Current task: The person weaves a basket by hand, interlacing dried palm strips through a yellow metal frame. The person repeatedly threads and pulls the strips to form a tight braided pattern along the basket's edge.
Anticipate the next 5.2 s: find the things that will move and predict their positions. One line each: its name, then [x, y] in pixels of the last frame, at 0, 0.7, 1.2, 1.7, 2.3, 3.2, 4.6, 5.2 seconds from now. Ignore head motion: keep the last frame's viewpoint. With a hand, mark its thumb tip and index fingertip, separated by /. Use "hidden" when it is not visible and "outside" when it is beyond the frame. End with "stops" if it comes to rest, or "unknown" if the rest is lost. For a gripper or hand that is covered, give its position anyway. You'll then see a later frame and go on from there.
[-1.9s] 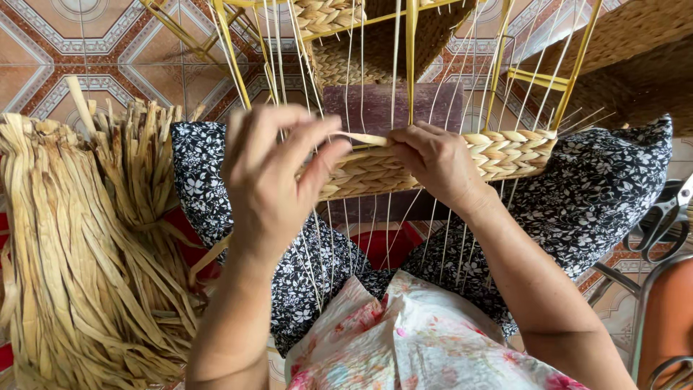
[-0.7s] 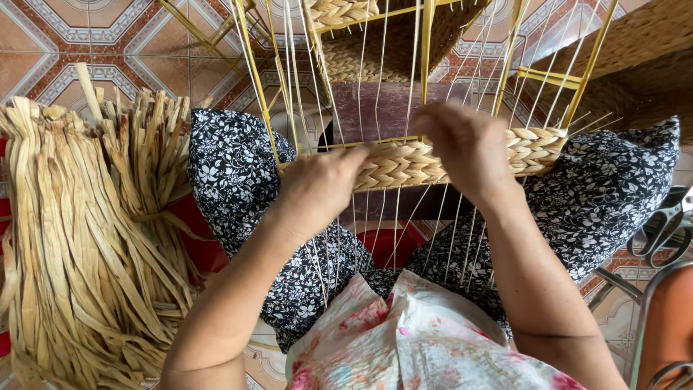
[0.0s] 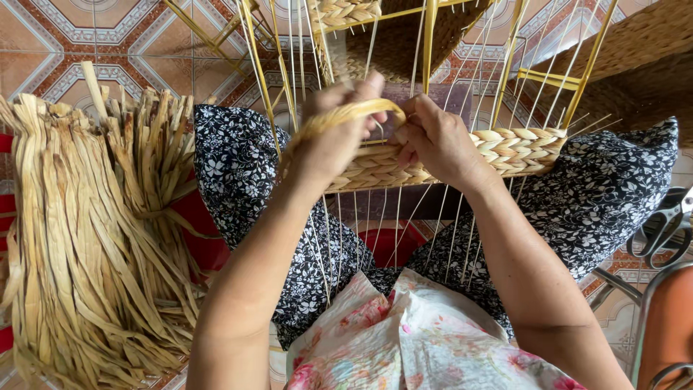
dried palm strip with orange tip: [341, 114] [256, 172] [228, 251] [251, 231] [271, 227] [304, 222] [320, 245] [292, 272]
long pale dried palm strip: hidden hidden hidden hidden hidden [44, 243] [237, 227] [213, 281]
left hand: [383, 85]/[385, 109] [310, 153]/[297, 153] [337, 159]/[334, 154] [360, 130]/[363, 116] [342, 154]/[330, 152] [54, 182]/[47, 186] [374, 156]/[365, 149] [346, 175]/[346, 163]
right hand: [401, 126]/[403, 121] [392, 125]/[396, 119] [396, 135]/[397, 124] [384, 133]/[386, 129] [371, 128]/[376, 128] [431, 147]/[423, 144] [394, 174]/[395, 171] [384, 114]/[387, 118]

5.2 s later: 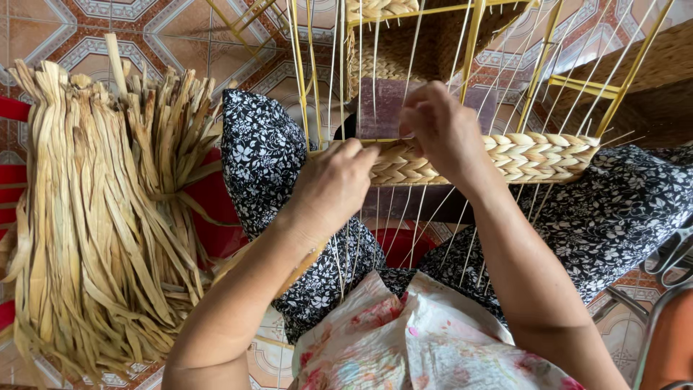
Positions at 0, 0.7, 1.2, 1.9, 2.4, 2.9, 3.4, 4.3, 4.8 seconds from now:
dried palm strip with orange tip: [309, 258] [352, 191] [386, 54] [269, 182] [214, 209] hidden hidden hidden [279, 136]
long pale dried palm strip: [233, 260] [228, 252] hidden hidden [307, 144] [283, 140] [221, 116] [265, 190] [284, 189]
left hand: [371, 164]/[372, 152] [380, 119]/[383, 103] [351, 134]/[345, 95] [367, 185]/[353, 133] [342, 140]/[318, 133] [358, 94]/[354, 109] [297, 182]/[225, 92] [289, 166]/[291, 168] [339, 125]/[346, 111]
right hand: [415, 106]/[416, 110] [396, 124]/[396, 118] [378, 129]/[379, 136] [388, 122]/[389, 113] [356, 137]/[359, 133] [372, 133]/[376, 127] [355, 137]/[353, 142] [343, 153]/[338, 139] [356, 130]/[357, 125]

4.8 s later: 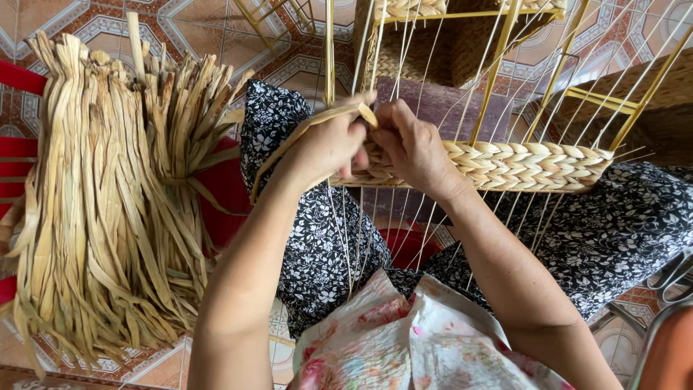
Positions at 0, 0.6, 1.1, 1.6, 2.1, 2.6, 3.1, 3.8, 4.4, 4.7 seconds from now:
dried palm strip with orange tip: [303, 128] [358, 72] [377, 199] [257, 160] [336, 236] [310, 225] [285, 215] [302, 218] [317, 146] [276, 106]
long pale dried palm strip: [306, 180] [334, 180] [308, 201] [286, 219] [289, 219] [293, 218] [323, 179] [233, 93] [213, 190] [271, 149]
left hand: [365, 121]/[373, 109] [349, 142]/[334, 104] [379, 210]/[372, 159] [248, 190]/[264, 178] [350, 183]/[337, 138] [325, 205]/[304, 204] [323, 148]/[344, 134] [312, 141]/[282, 86] [309, 157]/[310, 148] [278, 132]/[256, 128]
right hand: [381, 128]/[383, 123] [364, 137]/[363, 135] [371, 122]/[368, 114] [364, 123]/[363, 122] [389, 110]/[388, 115] [354, 166]/[347, 144] [357, 129]/[361, 127] [347, 131]/[345, 132] [352, 125]/[351, 116] [328, 133]/[332, 131]

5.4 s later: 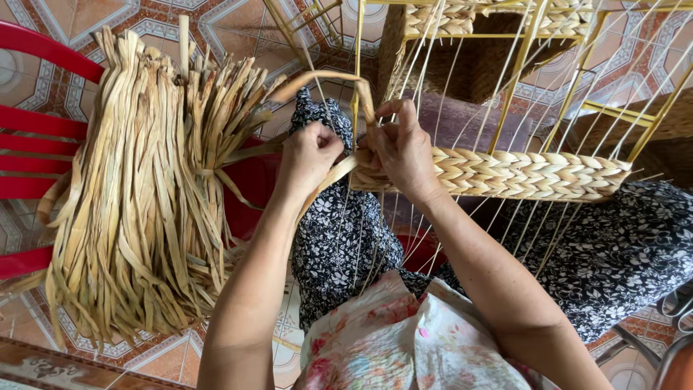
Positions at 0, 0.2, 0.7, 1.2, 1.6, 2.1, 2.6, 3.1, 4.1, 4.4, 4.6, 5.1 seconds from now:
yellow metal basket frame with woven band: [489, 146] [487, 146] [486, 139] [476, 132] [487, 142] [497, 132] [491, 132] [488, 129] stops
dried palm strip with orange tip: [330, 75] [311, 97] [364, 65] [352, 73] [346, 98] [270, 121] [270, 125] [248, 67] [295, 89] [282, 82] [309, 70] [437, 75]
long pale dried palm strip: [325, 182] [348, 170] [338, 196] [330, 187] [330, 187] [330, 187] [302, 163] [285, 132] [280, 151] [275, 133] [278, 138] [284, 141]
left hand: [340, 141]/[336, 141] [342, 132]/[333, 103] [334, 125]/[342, 125] [330, 123]/[336, 120] [327, 124]/[329, 121] [277, 163]/[291, 168] [346, 162]/[336, 147] [332, 122]/[329, 115] [337, 114]/[347, 113] [342, 124]/[347, 125] [349, 125]/[351, 130] [341, 122]/[336, 109]
right hand: [376, 125]/[382, 116] [365, 126]/[371, 119] [368, 134]/[359, 130] [628, 126]/[633, 102] [631, 172]/[634, 145] [650, 162]/[685, 133] [330, 112]/[343, 111] [298, 92]/[321, 99] [372, 88]/[366, 68] [368, 92]/[370, 69] [377, 79]/[367, 68] [439, 166]/[440, 168]

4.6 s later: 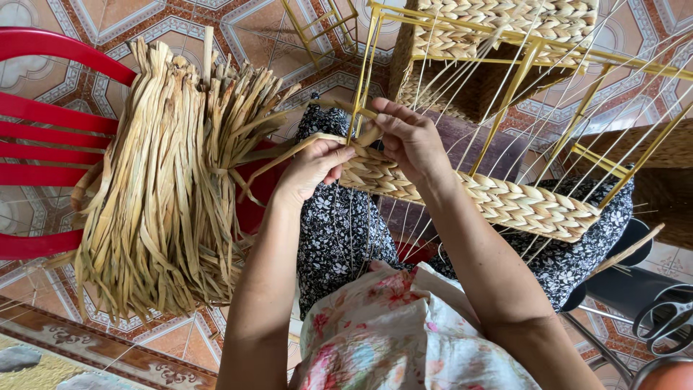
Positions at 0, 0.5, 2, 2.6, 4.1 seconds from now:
dried palm strip with orange tip: [319, 103] [431, 128] [446, 133] hidden hidden
long pale dried palm strip: [287, 154] [293, 156] [388, 227] [465, 262] [467, 187]
left hand: [352, 152]/[353, 157] [345, 148]/[342, 136] [360, 133]/[366, 139] [369, 134]/[370, 142] [368, 127]/[365, 123]
right hand: [380, 117]/[374, 102] [427, 204]/[427, 209] [373, 137]/[374, 132] [408, 171]/[399, 163] [421, 188]/[418, 166]

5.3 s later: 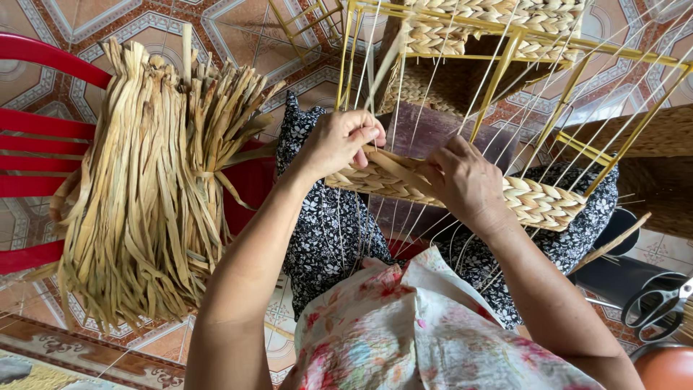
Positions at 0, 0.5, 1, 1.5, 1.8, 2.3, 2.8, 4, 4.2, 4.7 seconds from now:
yellow metal basket frame with woven band: [466, 154] [464, 151] [464, 152] [464, 154] [462, 156] [464, 156] [463, 154] [449, 151] [453, 157] [458, 158]
long pale dried palm strip: [409, 175] [491, 168] [497, 99] [486, 208] [432, 169] [426, 153] [443, 205] [446, 210] stops
long tan dried palm strip: hidden hidden hidden hidden hidden hidden hidden [130, 186] [184, 189] [486, 208]
left hand: [376, 128]/[380, 135] [381, 156]/[385, 146] [374, 137]/[375, 137] [395, 153]/[401, 151] [372, 119]/[368, 117] [402, 151]/[402, 152] [407, 145]/[409, 150] [135, 158]/[136, 158] [199, 151]/[203, 141] [418, 211]/[421, 199]
right hand: [415, 174]/[434, 173] [435, 165]/[440, 163] [413, 128]/[407, 132] [427, 176]/[439, 157] [436, 176]/[448, 159] [434, 147]/[429, 121] [435, 162]/[445, 149] [485, 180]/[480, 178] [466, 183]/[459, 176] [666, 186]/[653, 185]

